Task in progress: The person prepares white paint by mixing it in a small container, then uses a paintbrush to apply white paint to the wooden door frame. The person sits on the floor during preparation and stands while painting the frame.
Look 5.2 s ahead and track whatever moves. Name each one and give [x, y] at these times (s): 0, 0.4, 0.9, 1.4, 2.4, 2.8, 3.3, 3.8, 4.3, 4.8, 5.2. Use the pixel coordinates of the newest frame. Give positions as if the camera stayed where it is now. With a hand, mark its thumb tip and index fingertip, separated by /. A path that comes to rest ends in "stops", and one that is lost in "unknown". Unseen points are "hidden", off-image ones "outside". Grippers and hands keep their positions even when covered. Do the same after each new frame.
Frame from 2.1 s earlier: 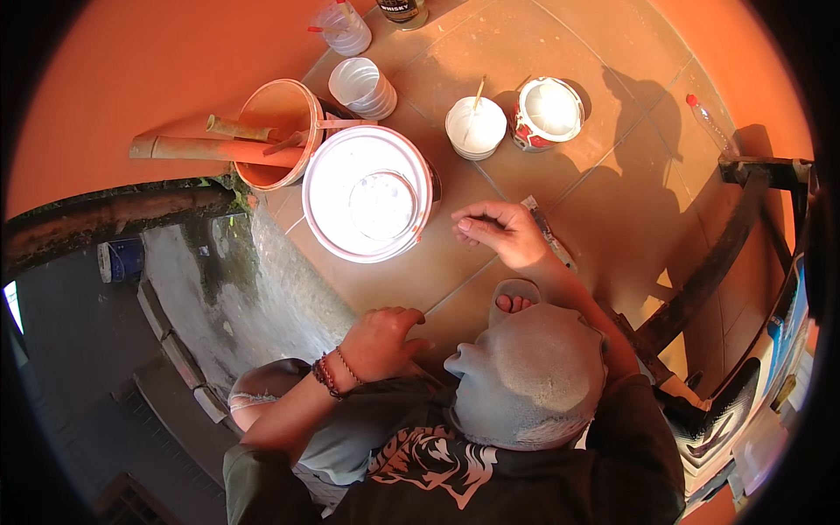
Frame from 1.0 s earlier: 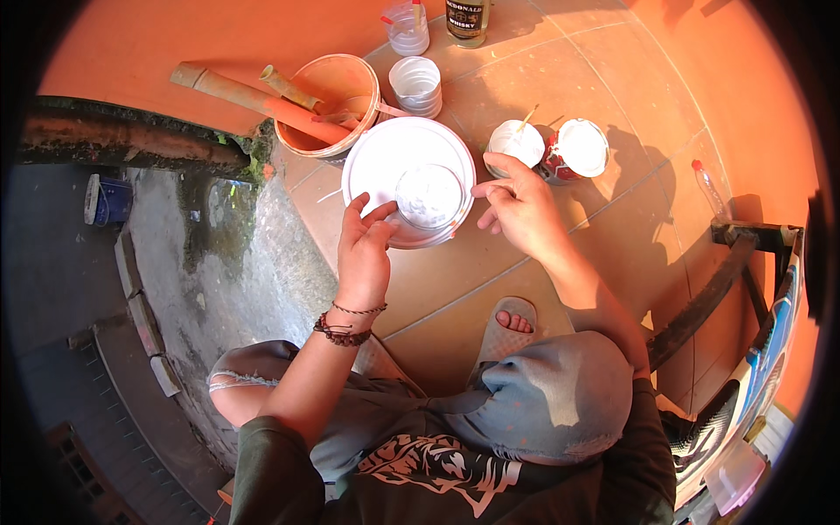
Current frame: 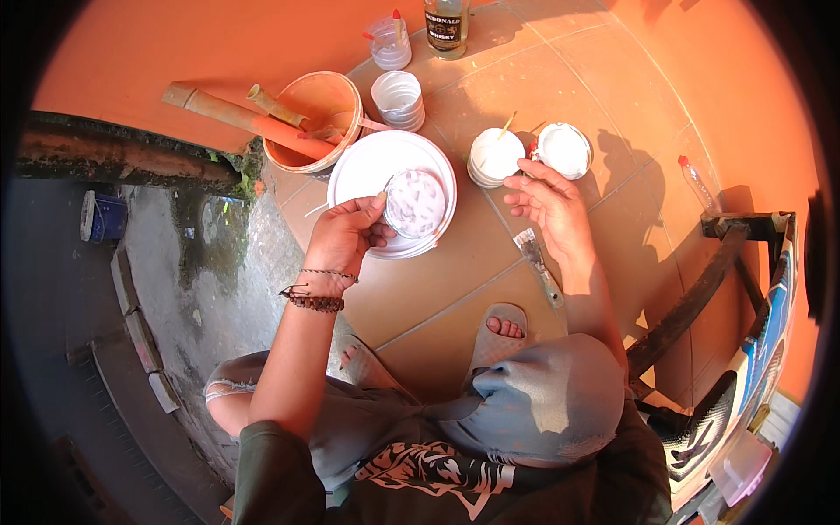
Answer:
round paint can lid: [415, 203] [521, 122] [558, 112] [445, 104] [401, 144] [396, 149] [396, 154] [402, 160] [467, 149] [590, 133] [570, 140]
small red paint can: [560, 152] [560, 152] [560, 152] [569, 165] [594, 162] [594, 158] [596, 161] [596, 162] [594, 161] [577, 170] [574, 170]
left hand: [378, 194]/[385, 203] [535, 118]/[526, 126] [564, 101]/[561, 107] [407, 101]/[424, 104] [362, 155]/[375, 152] [362, 162]/[374, 155] [365, 166]/[373, 160] [377, 168]/[386, 165] [474, 153]/[473, 156] [596, 145]/[586, 145] [577, 159]/[570, 154]
right hand: [524, 178]/[518, 164] [578, 202]/[582, 194] [552, 199]/[575, 181] [536, 182]/[586, 156] [561, 177]/[608, 152] [562, 176]/[608, 152] [565, 178]/[611, 154] [565, 180]/[612, 154] [565, 180]/[611, 154] [536, 179]/[583, 153] [532, 183]/[581, 154]

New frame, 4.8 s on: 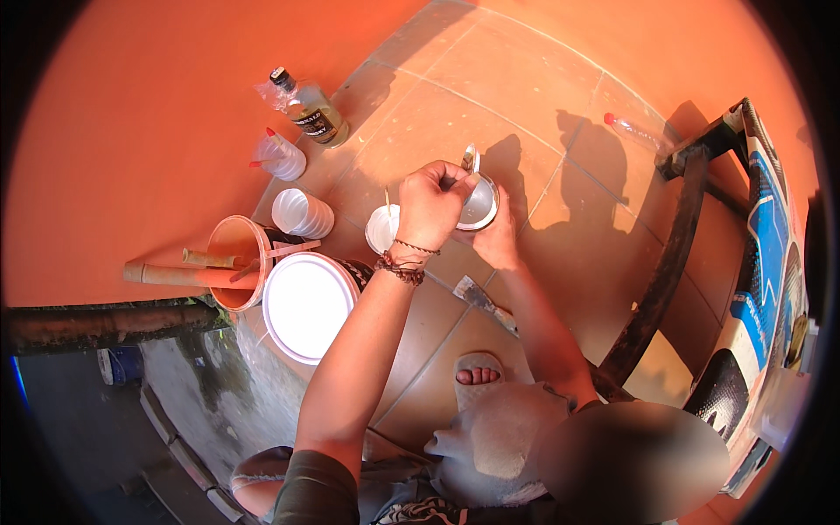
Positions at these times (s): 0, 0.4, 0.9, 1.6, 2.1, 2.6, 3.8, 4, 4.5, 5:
round paint can lid: [470, 163] [464, 175] [471, 184] [464, 187] [457, 188] [424, 162] [365, 151] stops
small red paint can: [478, 203] [475, 205] [467, 201] [465, 202] [461, 202] [429, 171] [364, 166] stops
plastic cup of white paint: [383, 230] [383, 230] [383, 230] [383, 230] [383, 230] [383, 230] [387, 196] [377, 196] [384, 205] [366, 210]
thin wooden stirring stick: [387, 203] [387, 203] [387, 203] [387, 203] [387, 203] [387, 203] [378, 176] [395, 178] [386, 177] [377, 163]
left hand: [470, 179]/[462, 182] [466, 198]/[459, 195] [480, 218]/[484, 212] [484, 249]/[471, 215] [498, 251]/[478, 215] [445, 301]/[402, 284] [418, 211]/[352, 187] [408, 226]/[345, 194] [422, 234]/[356, 192] [403, 245]/[346, 197]
right hand: [447, 229]/[486, 178] [445, 235]/[485, 179] [469, 248]/[502, 198] [458, 201]/[478, 189] [466, 208]/[488, 187] [415, 159]/[435, 152] [358, 177]/[377, 175] [375, 173]/[392, 180] [354, 169]/[375, 175] [348, 154]/[363, 161]

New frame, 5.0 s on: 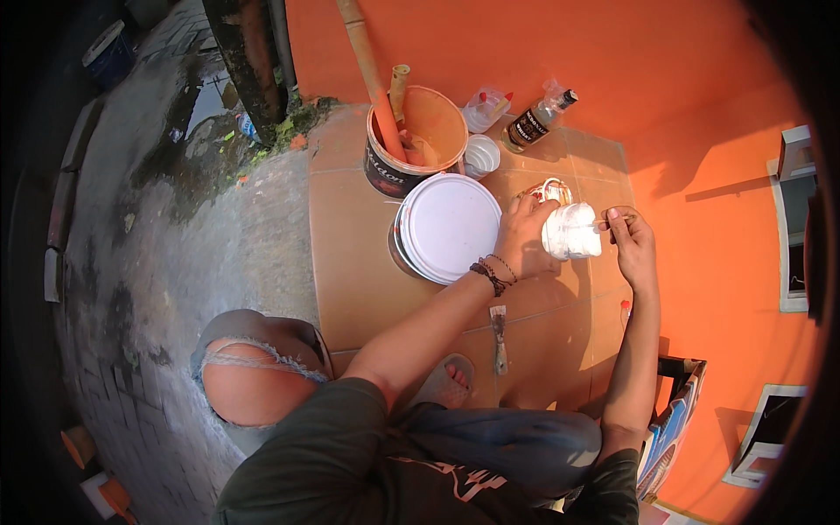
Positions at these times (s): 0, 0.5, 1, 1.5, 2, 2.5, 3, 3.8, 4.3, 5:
plastic cup of white paint: [571, 231] [562, 219] [558, 216] [555, 210] [551, 211] [546, 221] [542, 204] [533, 187] stops
thin wooden stirring stick: [600, 223] [589, 222] [584, 232] [576, 229] [561, 215] [570, 205] [568, 219] [547, 220] [551, 219] [538, 224]
left hand: [551, 263]/[558, 209] [543, 247]/[552, 189] [538, 240]/[548, 188] [541, 228]/[541, 180] [544, 241]/[534, 183] [547, 251]/[525, 189] [538, 223]/[523, 162] [521, 201]/[512, 150] stops
right hand: [611, 211]/[601, 216] [603, 214]/[592, 218] [594, 220]/[582, 223] [589, 220]/[583, 222] [578, 199]/[573, 202] [581, 200]/[581, 202] [574, 221]/[573, 219] [562, 229]/[554, 224] [565, 226]/[561, 220] [549, 232]/[543, 226]

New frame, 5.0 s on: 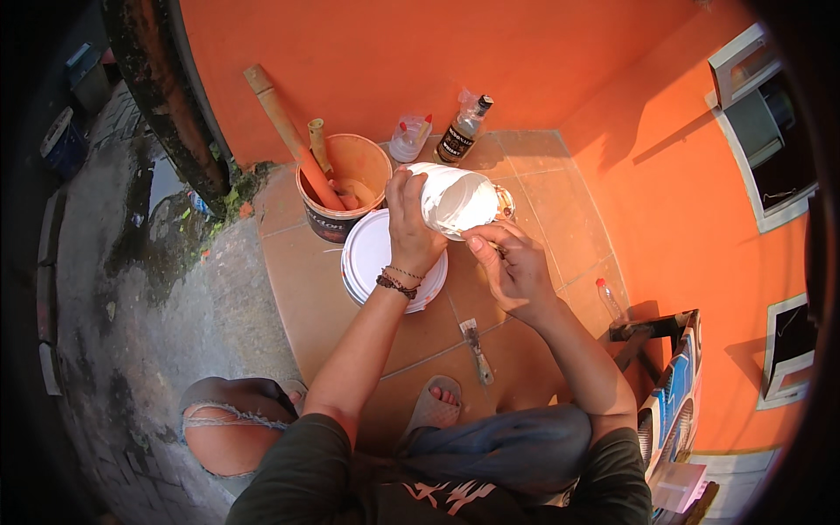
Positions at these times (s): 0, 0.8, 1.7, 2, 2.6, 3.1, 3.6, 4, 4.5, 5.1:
plastic cup of white paint: [457, 202] [440, 194] [445, 212] [420, 201] [398, 270] [397, 288] [403, 292] [399, 289] [401, 278] [419, 226]
thin wooden stirring stick: [466, 235] [495, 203] [493, 229] [517, 184] [423, 116] [417, 132] hidden hidden hidden hidden
red-tipped wooden paintbrush: [425, 126] [425, 126] [425, 126] [425, 126] [425, 126] [425, 126] [426, 117] [428, 116] [441, 120] [515, 151]
left hand: [452, 219]/[422, 174] [455, 210]/[404, 172] [441, 235]/[413, 188] [423, 230]/[391, 184] [425, 296]/[372, 248] [414, 309]/[364, 257] [414, 311]/[364, 257] [412, 307]/[360, 256] [424, 303]/[369, 247] [420, 252]/[384, 201]
right hand: [475, 240]/[470, 236] [523, 226]/[516, 217] [522, 214]/[519, 220] [563, 168]/[547, 175] [432, 99]/[437, 109] [425, 128]/[429, 123] [424, 117]/[428, 114] [427, 118]/[429, 115] [457, 116]/[456, 123] [568, 141]/[559, 134]

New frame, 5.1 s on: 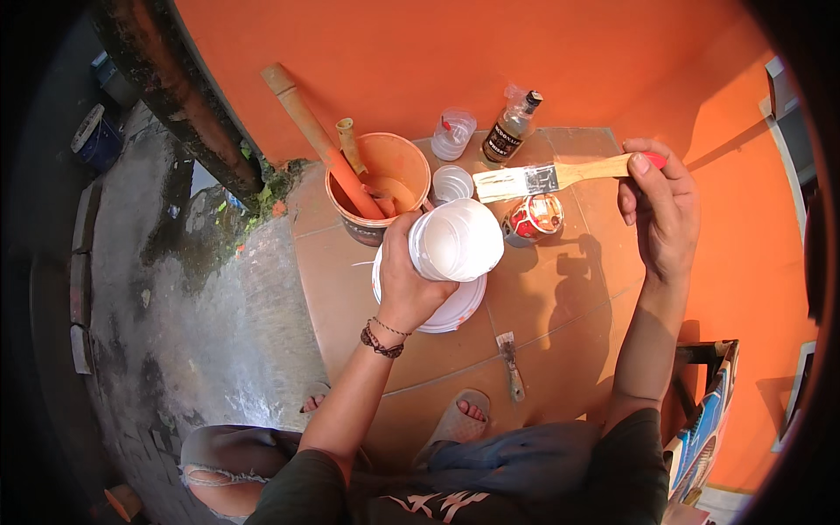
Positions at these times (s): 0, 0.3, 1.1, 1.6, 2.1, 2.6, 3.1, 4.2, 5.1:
plastic cup of white paint: [455, 241] [499, 217] hidden hidden hidden hidden hidden hidden hidden
red-tipped wooden paintbrush: [567, 173] [532, 222] hidden hidden hidden hidden hidden hidden hidden
left hand: [457, 269]/[418, 214] [506, 247]/[469, 179] unknown
right hand: [629, 160]/[618, 149] [547, 241]/[547, 214] unknown

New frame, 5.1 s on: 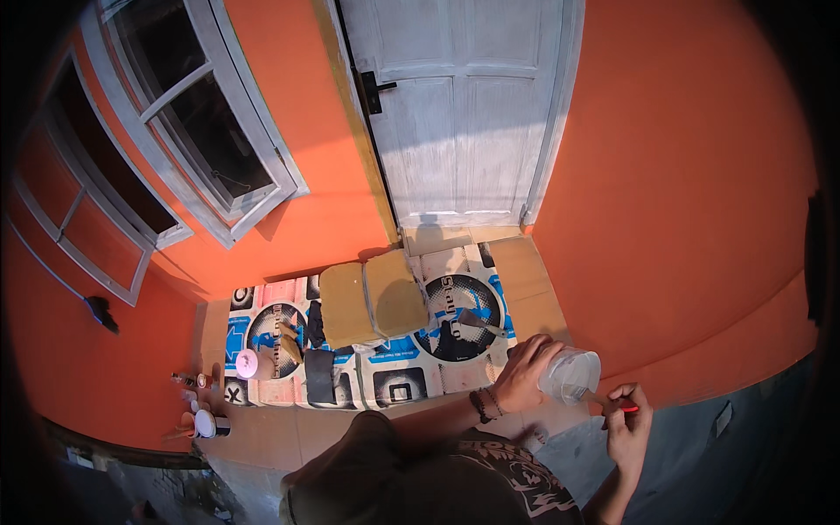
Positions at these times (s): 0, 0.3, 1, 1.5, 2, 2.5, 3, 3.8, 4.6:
plastic cup of white paint: [570, 375] [566, 328] [612, 277] [587, 283] [547, 304] [527, 335] [519, 357] [579, 309] [527, 172]
red-tipped wooden paintbrush: [605, 402] [616, 336] [673, 265] [660, 273] [605, 286] [582, 317] [580, 339] [633, 267] [557, 151]
left hand: [549, 392]/[559, 342] [559, 350]/[546, 303] [620, 298]/[600, 259] [585, 302]/[570, 264] [545, 317]/[528, 283] [521, 346]/[496, 316] [525, 369]/[492, 343] [604, 321]/[562, 301] [545, 189]/[508, 160]
right hand: [612, 401]/[614, 399] [627, 338]/[625, 333] [676, 274]/[677, 261] [661, 286]/[664, 269] [605, 289]/[610, 274] [574, 321]/[581, 307] [579, 348]/[578, 336] [632, 265]/[628, 261] [565, 142]/[563, 144]

